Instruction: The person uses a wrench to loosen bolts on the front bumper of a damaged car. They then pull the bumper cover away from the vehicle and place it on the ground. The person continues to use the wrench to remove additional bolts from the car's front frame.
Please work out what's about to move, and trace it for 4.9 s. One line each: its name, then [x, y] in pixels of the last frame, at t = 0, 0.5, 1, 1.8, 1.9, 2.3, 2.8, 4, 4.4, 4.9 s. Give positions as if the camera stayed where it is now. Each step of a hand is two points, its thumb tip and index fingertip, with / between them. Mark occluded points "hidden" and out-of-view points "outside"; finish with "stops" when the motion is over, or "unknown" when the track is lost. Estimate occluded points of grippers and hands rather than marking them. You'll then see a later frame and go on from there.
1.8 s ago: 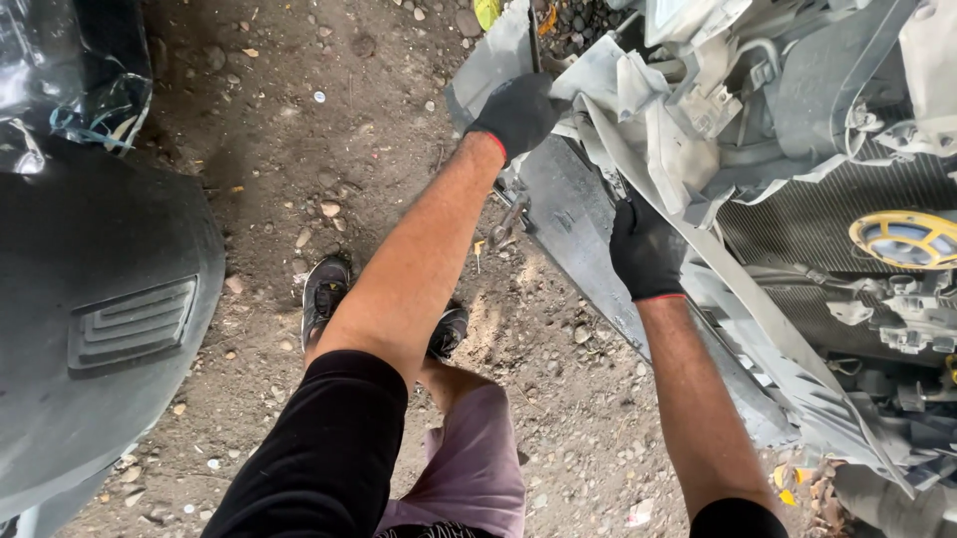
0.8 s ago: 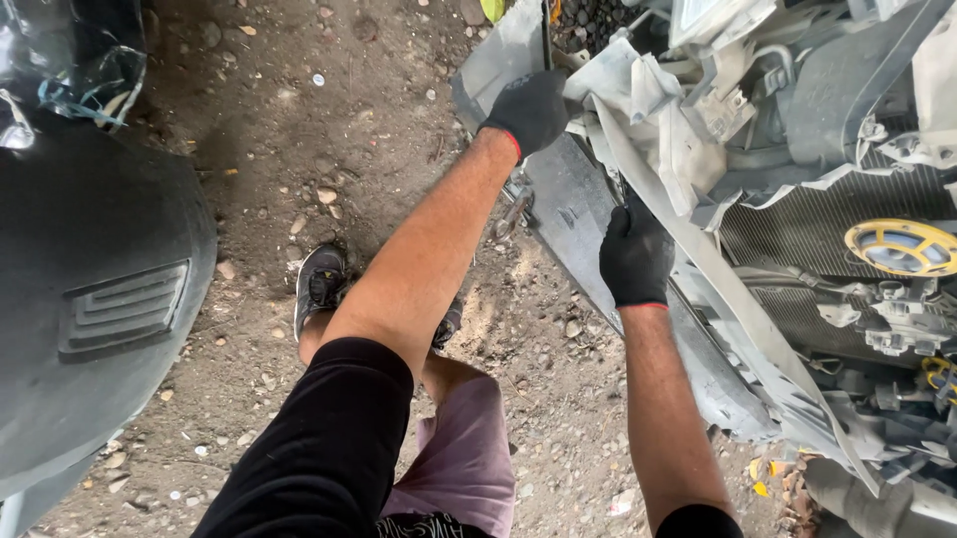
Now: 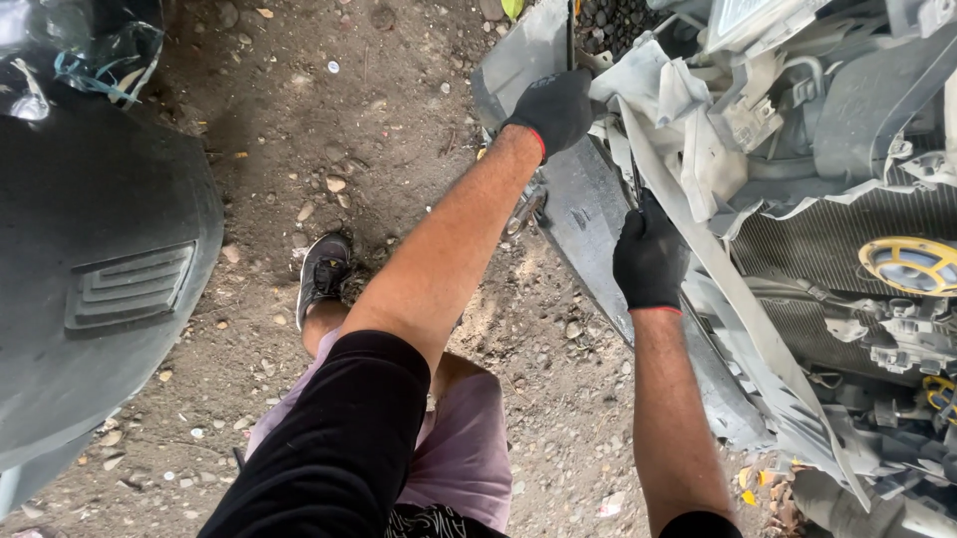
long light-gray plastic cover panel: [713, 266] [701, 264] [705, 256] [712, 253] [707, 252] [699, 257] [681, 257] [709, 268] [721, 279] [729, 279]
thin metal wrench tool: [637, 187] [631, 195] [616, 178] [617, 167] [625, 178] [622, 185] [577, 206] [623, 195] [603, 191] [622, 186]
left hand: [608, 105]/[586, 93] [601, 99]/[587, 88] [602, 106]/[588, 95] [598, 97]/[585, 90] [600, 103]/[584, 94] [595, 109]/[585, 106] [598, 122]/[583, 112] [599, 127]/[583, 124] [598, 140]/[577, 140] [604, 159]/[585, 159]
right hand: [633, 214]/[640, 191] [623, 209]/[629, 194] [613, 207]/[619, 185] [620, 193]/[620, 172] [623, 206]/[621, 187] [618, 211]/[622, 195] [582, 222]/[560, 213] [626, 166]/[595, 167] [609, 181]/[580, 182] [628, 218]/[630, 221]

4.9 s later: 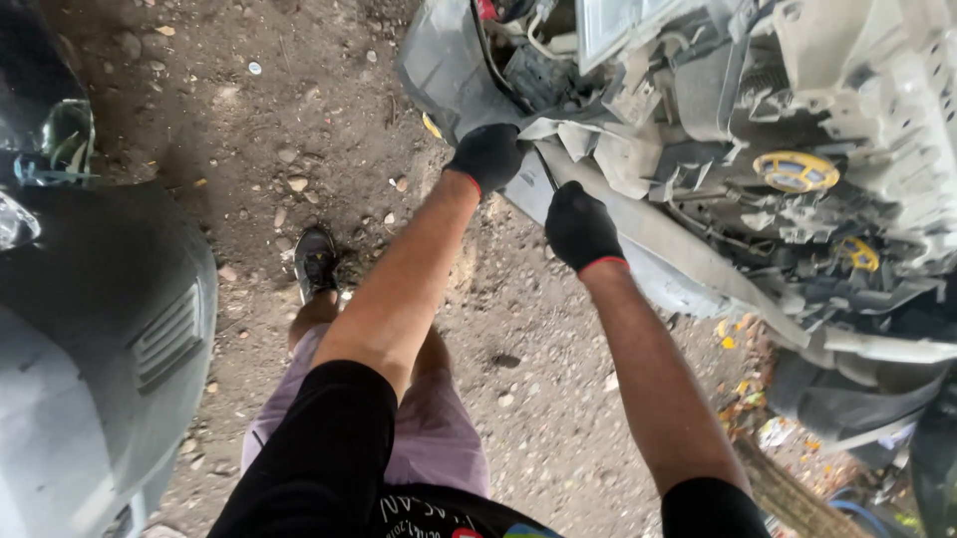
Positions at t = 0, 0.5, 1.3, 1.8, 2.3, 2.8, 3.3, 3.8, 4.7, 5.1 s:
long light-gray plastic cover panel: [650, 232] [650, 229] [664, 229] [644, 225] [614, 187] [640, 225] [580, 231] [559, 285] [533, 340] [574, 373]
thin metal wrench tool: [550, 176] [548, 207] [538, 166] [530, 147] [590, 225] [640, 246] [630, 285] [615, 415] hidden hidden
left hand: [531, 149]/[516, 149] [533, 143]/[518, 146] [536, 132]/[523, 131] [521, 146]/[515, 144] [530, 137]/[538, 142] [523, 145]/[508, 122] [557, 206]/[557, 186] [578, 358]/[564, 324] [586, 512]/[572, 475] outside
right hand: [560, 204]/[563, 204] [545, 229]/[549, 226] [544, 193]/[550, 193] [547, 163]/[558, 160] [588, 242]/[601, 258] [627, 243]/[621, 243] [618, 293]/[616, 285] [608, 429]/[611, 407] [662, 403]/[654, 398] [650, 423]/[631, 424]

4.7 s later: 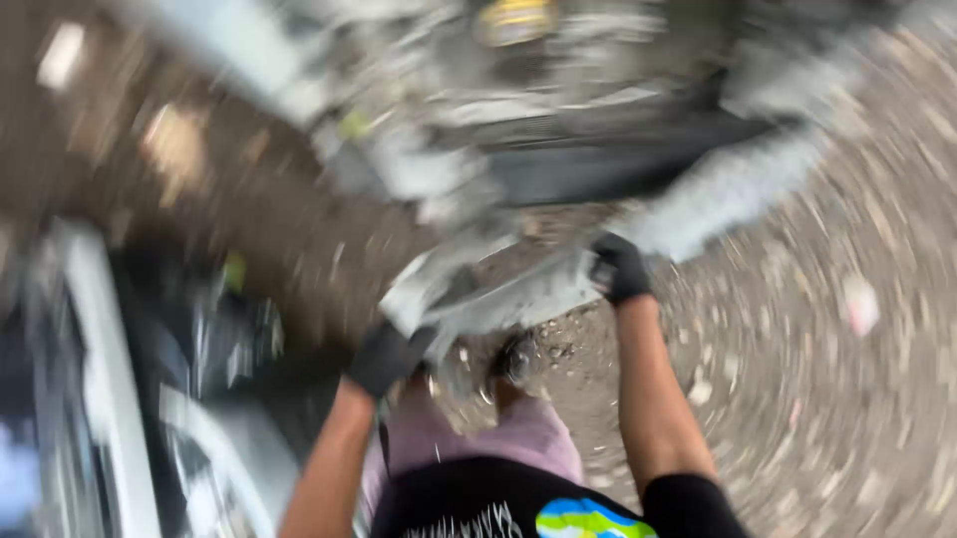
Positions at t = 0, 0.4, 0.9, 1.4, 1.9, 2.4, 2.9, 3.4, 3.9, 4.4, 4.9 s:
long light-gray plastic cover panel: [561, 284] [591, 283] [411, 364] [257, 516] outside [29, 480] stops
thin metal wrench tool: hidden hidden [430, 444] outside outside outside [542, 507] [707, 460] [723, 351] [742, 223] [768, 49]
left hand: [437, 330]/[422, 312] [431, 391]/[422, 393] outside outside outside outside outside outside [535, 395]/[588, 389] [609, 234]/[614, 214] [567, 177]/[568, 171]
right hand: [603, 241]/[593, 242] [623, 268]/[604, 279] [398, 417]/[404, 429] outside outside [381, 471]/[389, 460] [432, 521]/[435, 501] [700, 469]/[697, 466] unknown

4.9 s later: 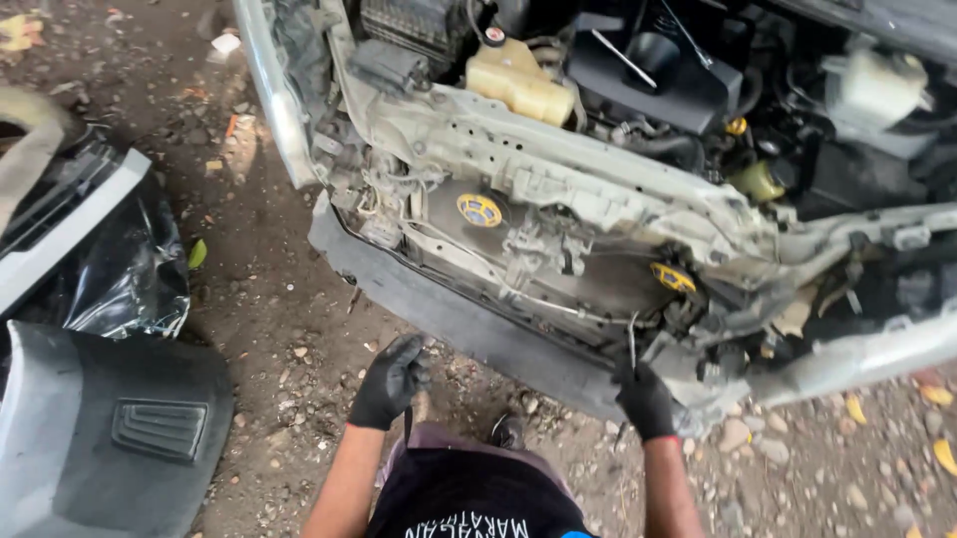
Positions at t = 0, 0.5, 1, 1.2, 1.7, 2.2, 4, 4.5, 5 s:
thin metal wrench tool: [632, 347] [653, 142] [651, 145] [649, 146] [648, 147] [656, 146] [581, 414] [575, 435] [568, 458]
left hand: [417, 345]/[424, 341] [446, 262]/[456, 262] outside outside outside [623, 6]/outside [383, 400]/[381, 414] [353, 395]/[348, 413] [351, 387]/[345, 401]
right hand: [621, 370]/[620, 366] [647, 159]/[645, 170] [639, 152]/[643, 168] [638, 150]/[644, 168] [638, 148]/[642, 162] [648, 148]/[650, 163] [575, 431]/[575, 439] unknown

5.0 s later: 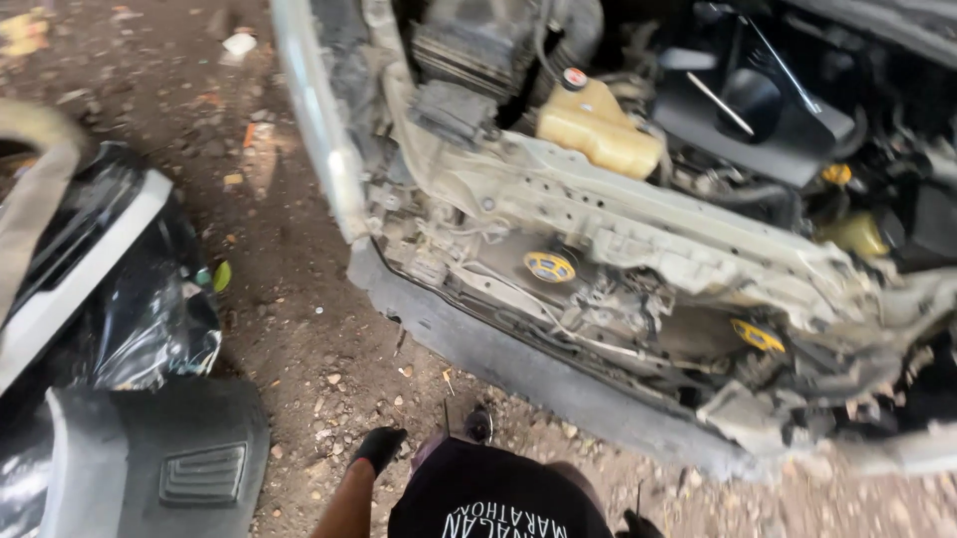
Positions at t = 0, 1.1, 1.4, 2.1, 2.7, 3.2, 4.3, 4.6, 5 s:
thin metal wrench tool: [639, 502] outside outside [608, 472] [606, 482] [562, 457] [556, 396] [490, 342] [481, 329]
dark gray lower bumper strip: [531, 374] [531, 374] [531, 374] [541, 400] [561, 380] [560, 400] [522, 367] [476, 343] [464, 335]
left hand: [408, 429]/[401, 442] [417, 435]/[413, 442] [486, 403]/[480, 407] [453, 335]/[460, 346] [523, 358]/[526, 329] [546, 376]/[536, 343] [357, 318]/[362, 323] [355, 263]/[352, 271] [371, 250]/[370, 251]
right hand: [613, 518]/[612, 507] outside outside [603, 451]/[594, 456] [604, 468]/[601, 464] [600, 439]/[589, 426] [543, 405]/[541, 400] [473, 353]/[498, 327] [461, 341]/[491, 312]

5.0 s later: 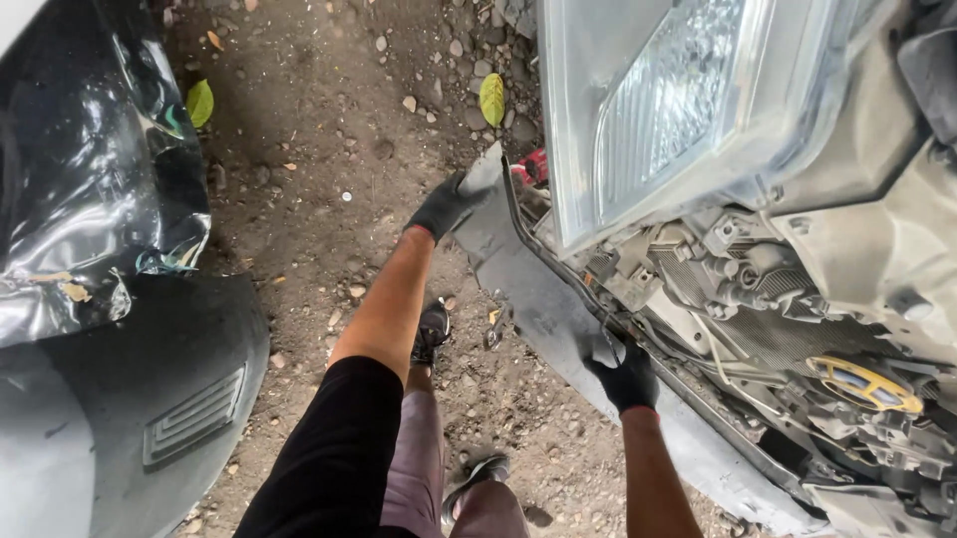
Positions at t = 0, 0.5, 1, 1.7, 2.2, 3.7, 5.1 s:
thin metal wrench tool: [612, 348] [591, 328] [593, 325] [590, 319] [591, 336] [602, 424] hidden
dark gray lower bumper strip: [576, 336] [556, 358] [569, 358] [591, 370] [579, 377] stops
left hand: [490, 191]/[469, 173] [445, 175]/[459, 178] [441, 183]/[458, 188] [456, 178]/[465, 187] [435, 189]/[454, 185] [390, 347]/[388, 340] outside/[935, 118]
right hand: [582, 358]/[628, 324] [573, 334]/[588, 338] [576, 338]/[598, 359] [572, 323]/[593, 340] [570, 351]/[585, 353] [614, 442]/[606, 428] unknown

